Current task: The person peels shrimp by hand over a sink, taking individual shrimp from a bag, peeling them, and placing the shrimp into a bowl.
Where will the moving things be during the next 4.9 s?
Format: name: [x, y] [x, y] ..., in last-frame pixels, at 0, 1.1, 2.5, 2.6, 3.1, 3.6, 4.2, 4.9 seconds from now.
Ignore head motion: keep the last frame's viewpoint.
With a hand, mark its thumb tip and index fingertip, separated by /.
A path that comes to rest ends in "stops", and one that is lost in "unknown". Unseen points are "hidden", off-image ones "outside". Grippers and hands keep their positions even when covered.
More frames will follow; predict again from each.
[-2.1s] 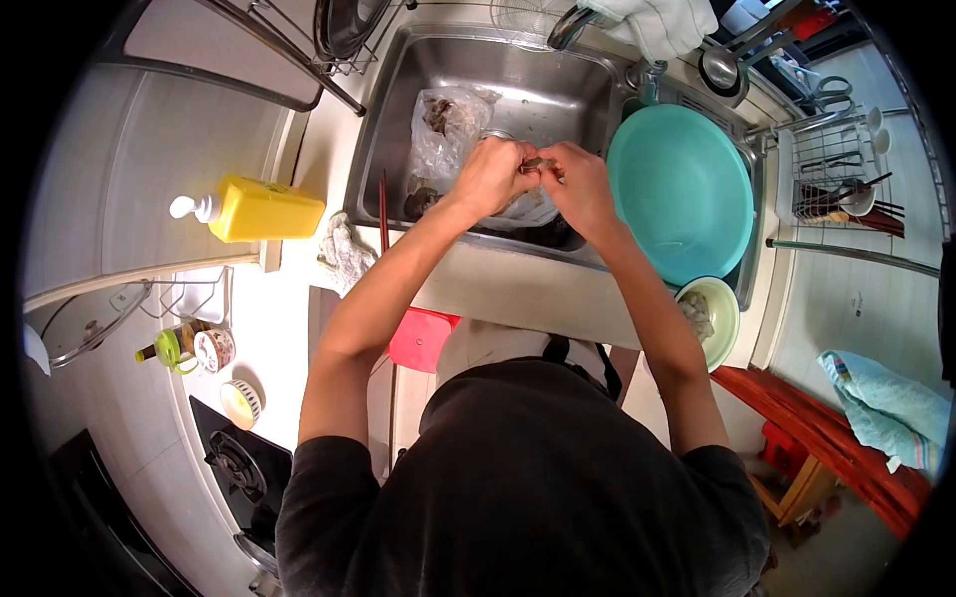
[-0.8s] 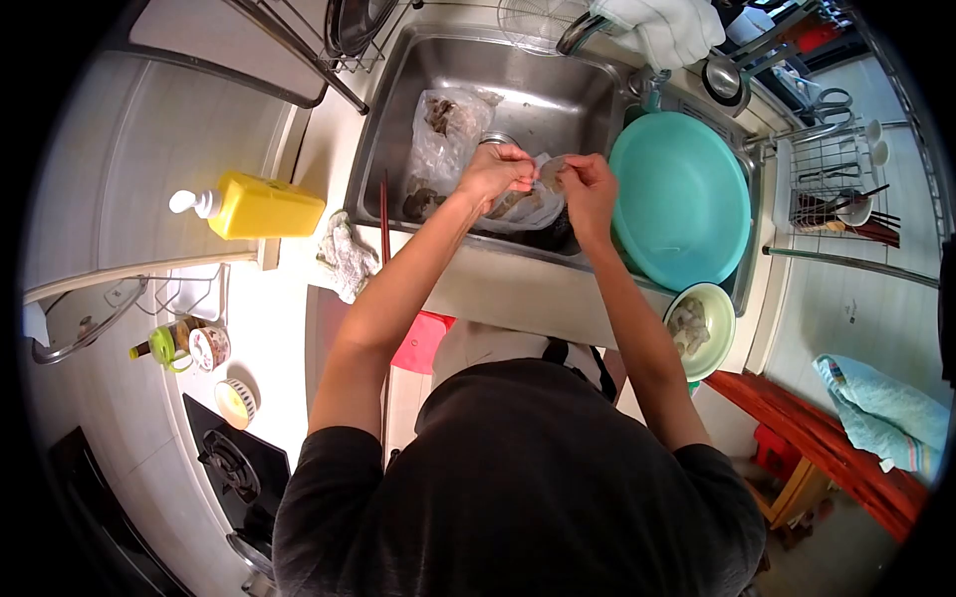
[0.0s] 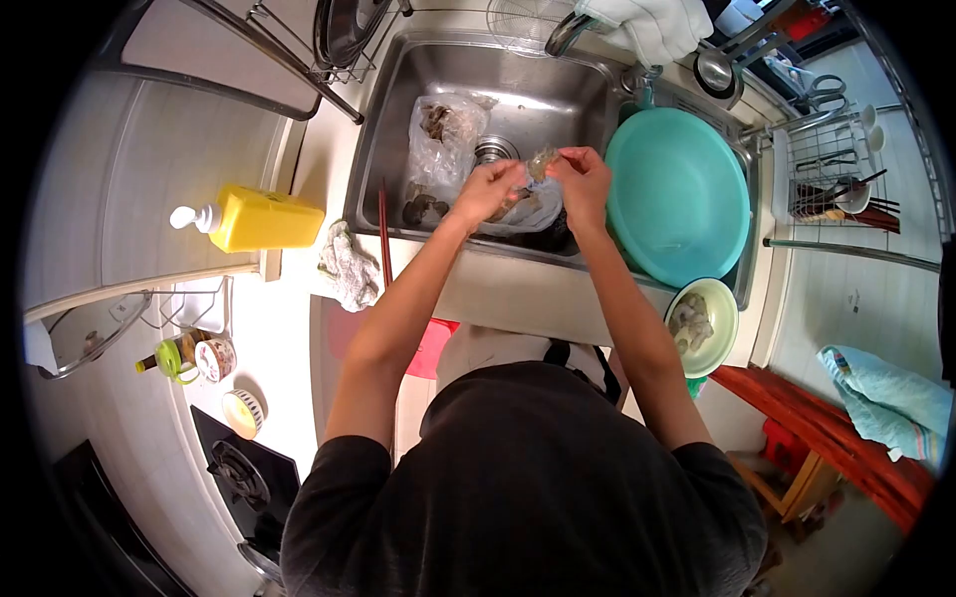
raw shrimp: [541, 164] [524, 185] [526, 177] [523, 175] [496, 173] [510, 173] [519, 177] [536, 183]
left hand: [521, 183]/[520, 182] [525, 166]/[537, 169] [515, 185]/[518, 182] [510, 191]/[513, 187] [484, 182]/[490, 170] [513, 176]/[515, 161] [519, 186]/[516, 173] [530, 193]/[533, 188]
right hand: [557, 160]/[559, 155] [533, 166]/[529, 155] [543, 169]/[535, 177] [543, 162]/[535, 170] [547, 166]/[536, 164] [526, 168]/[519, 167] [530, 181]/[527, 170] [537, 186]/[541, 184]

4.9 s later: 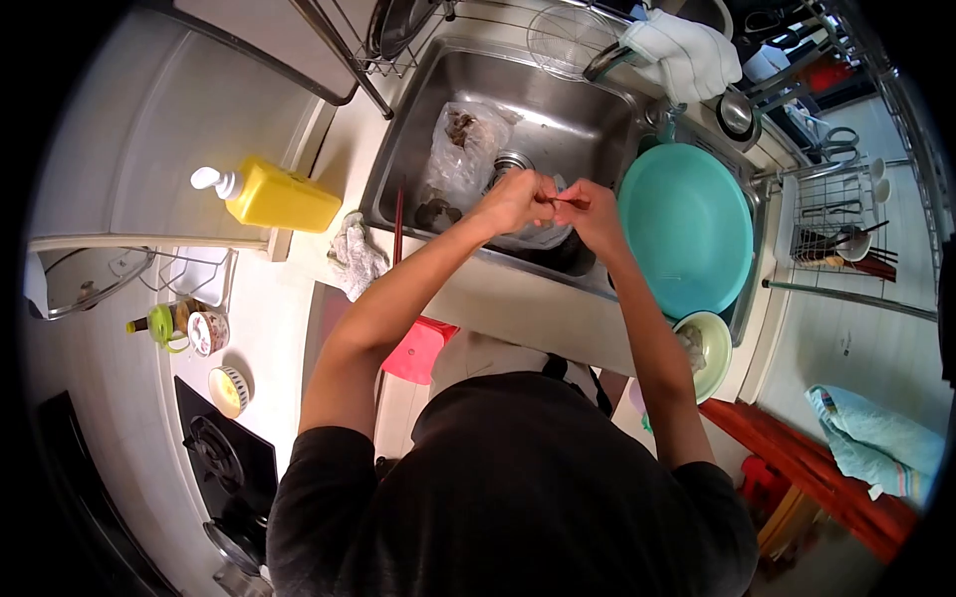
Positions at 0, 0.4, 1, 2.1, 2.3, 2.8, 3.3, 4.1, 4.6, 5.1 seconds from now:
raw shrimp: [556, 201] [558, 185] [562, 187] [568, 176] [569, 178] [568, 172] [568, 172] [565, 174] [563, 170] [569, 179]
left hand: [549, 210]/[552, 206] [542, 199]/[545, 195] [551, 192]/[555, 188] [561, 172]/[564, 169] [559, 172]/[563, 168] [558, 167]/[563, 160] [557, 176]/[561, 169] [543, 168]/[549, 156] [549, 164]/[557, 154] [553, 172]/[559, 160]
right hand: [556, 205]/[560, 203] [576, 179]/[580, 178] [577, 184]/[575, 177] [578, 174]/[579, 163] [582, 169]/[583, 162] [579, 174]/[578, 173] [572, 179]/[581, 179] [594, 169]/[585, 173] [578, 178]/[586, 174] [588, 167]/[586, 173]

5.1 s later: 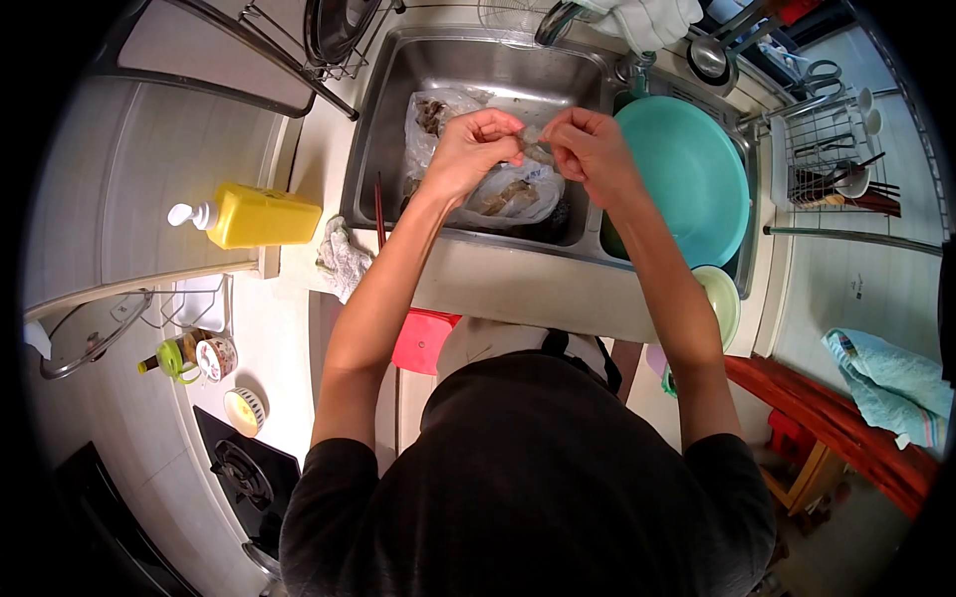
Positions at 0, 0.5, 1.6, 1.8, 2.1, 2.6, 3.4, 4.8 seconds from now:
raw shrimp: [533, 146] [525, 141] [520, 133] [527, 139] [528, 140] [518, 135] [514, 127] [528, 133]
left hand: [516, 142]/[521, 129] [515, 143]/[518, 130] [503, 135]/[506, 120] [517, 147]/[519, 128] [520, 154]/[524, 135] [507, 141]/[509, 125] [504, 134]/[503, 121] [509, 136]/[517, 124]
right hand: [549, 131]/[548, 137] [535, 139]/[534, 140] [546, 139]/[540, 138] [535, 144]/[529, 145] [533, 146]/[536, 150] [551, 136]/[541, 129] [553, 131]/[546, 126] [542, 134]/[553, 129]

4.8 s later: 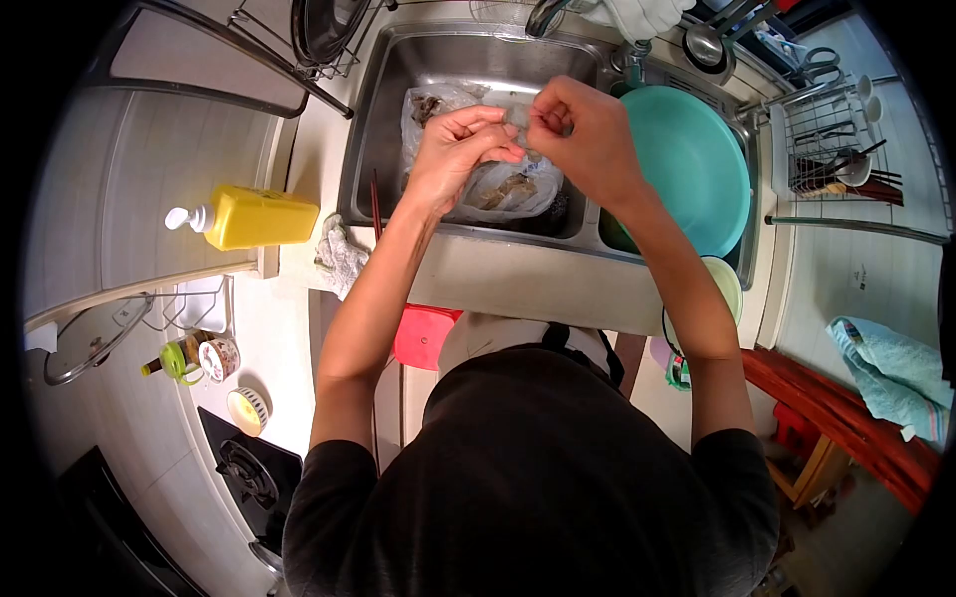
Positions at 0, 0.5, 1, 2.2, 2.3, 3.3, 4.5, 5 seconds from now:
raw shrimp: [518, 124] [531, 121] [532, 129] [539, 138] [533, 137] [544, 148] [547, 136] [530, 146]
left hand: [500, 128]/[508, 115] [518, 135]/[523, 116] [516, 135]/[528, 118] [518, 148]/[522, 126] [525, 152]/[526, 134] [506, 141]/[522, 132] [507, 149]/[523, 144] [517, 153]/[523, 135]
right hand: [533, 125]/[543, 119] [549, 126]/[537, 116] [549, 124]/[542, 121] [547, 142]/[544, 130] [541, 148]/[537, 134] [567, 151]/[553, 139] [568, 131]/[558, 120] [544, 147]/[536, 133]

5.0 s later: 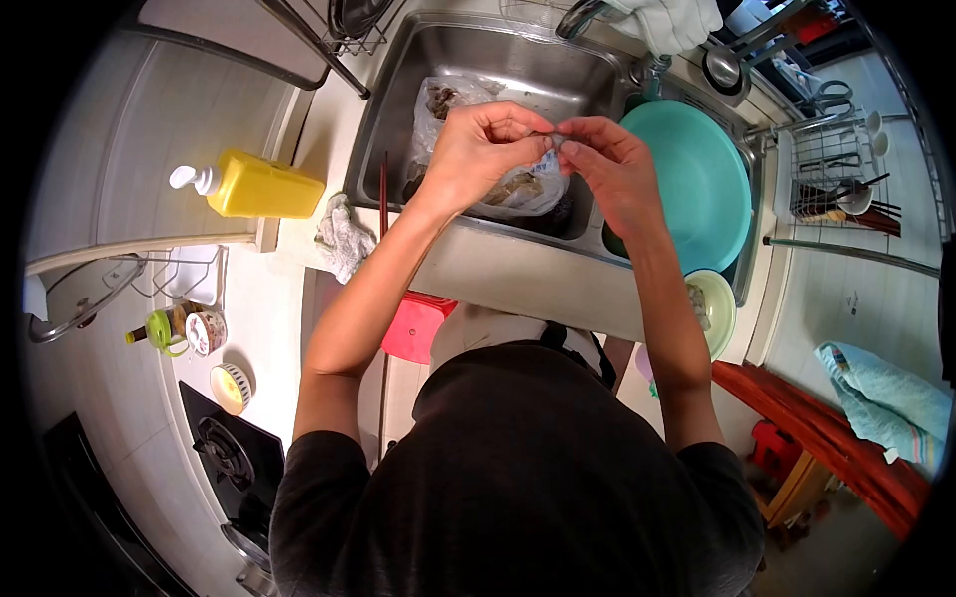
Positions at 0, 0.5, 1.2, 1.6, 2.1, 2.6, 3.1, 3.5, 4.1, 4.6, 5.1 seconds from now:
raw shrimp: [556, 142] [556, 149] [565, 155] [577, 153] [564, 155] [578, 152] [581, 144] [583, 146] [546, 97] [522, 78] [555, 60]
left hand: [544, 147]/[550, 130] [539, 150]/[547, 143] [543, 154]/[548, 143] [536, 138]/[547, 127] [547, 157]/[554, 152] [527, 137]/[542, 133] [522, 174]/[539, 161] [549, 159]/[556, 143] [546, 108]/[553, 82] [527, 70]/[530, 79] [555, 43]/[578, 54]
right hand: [570, 144]/[563, 130] [566, 154]/[560, 143] [580, 161]/[564, 146] [591, 160]/[585, 152] [568, 154]/[566, 151] [585, 147]/[582, 145] [600, 143]/[574, 122] [601, 147]/[590, 138] [647, 78]/[650, 75] [539, 37]/[539, 51] [642, 87]/[638, 87]

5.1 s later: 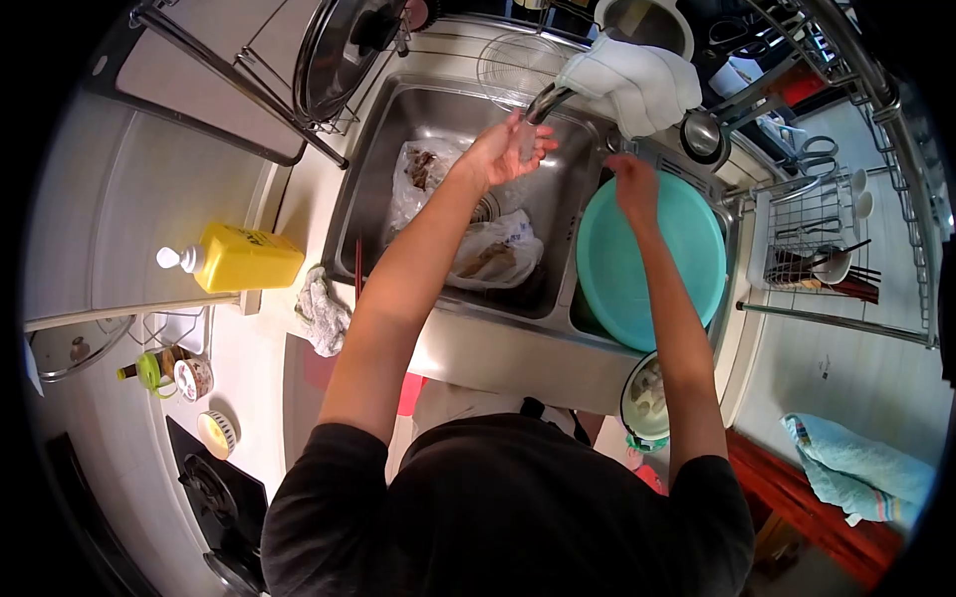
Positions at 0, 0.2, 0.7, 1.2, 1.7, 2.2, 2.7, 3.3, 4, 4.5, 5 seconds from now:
raw shrimp: [526, 140] [526, 143] [528, 155] [532, 167] hidden hidden hidden hidden hidden hidden hidden
raw shrimp: hidden hidden hidden hidden hidden hidden hidden [471, 240] [492, 236] [496, 242] [484, 239]
left hand: [527, 122]/[550, 134] [522, 120]/[543, 125] [503, 136]/[518, 142] [497, 167]/[505, 162] [423, 244]/[423, 238] [436, 253]/[433, 247] [428, 250]/[426, 246] [466, 241]/[471, 231] [485, 245]/[488, 237] [478, 245]/[482, 242] [490, 251]/[479, 242]
right hand: [614, 165]/[611, 164] [585, 148]/[582, 146] [536, 159]/[536, 149] [534, 174]/[531, 159] [514, 215]/[514, 231] [493, 215]/[501, 239] [488, 249]/[484, 244] [679, 347]/[677, 334] [500, 248]/[500, 235] [503, 245]/[498, 229] [496, 239]/[489, 227]

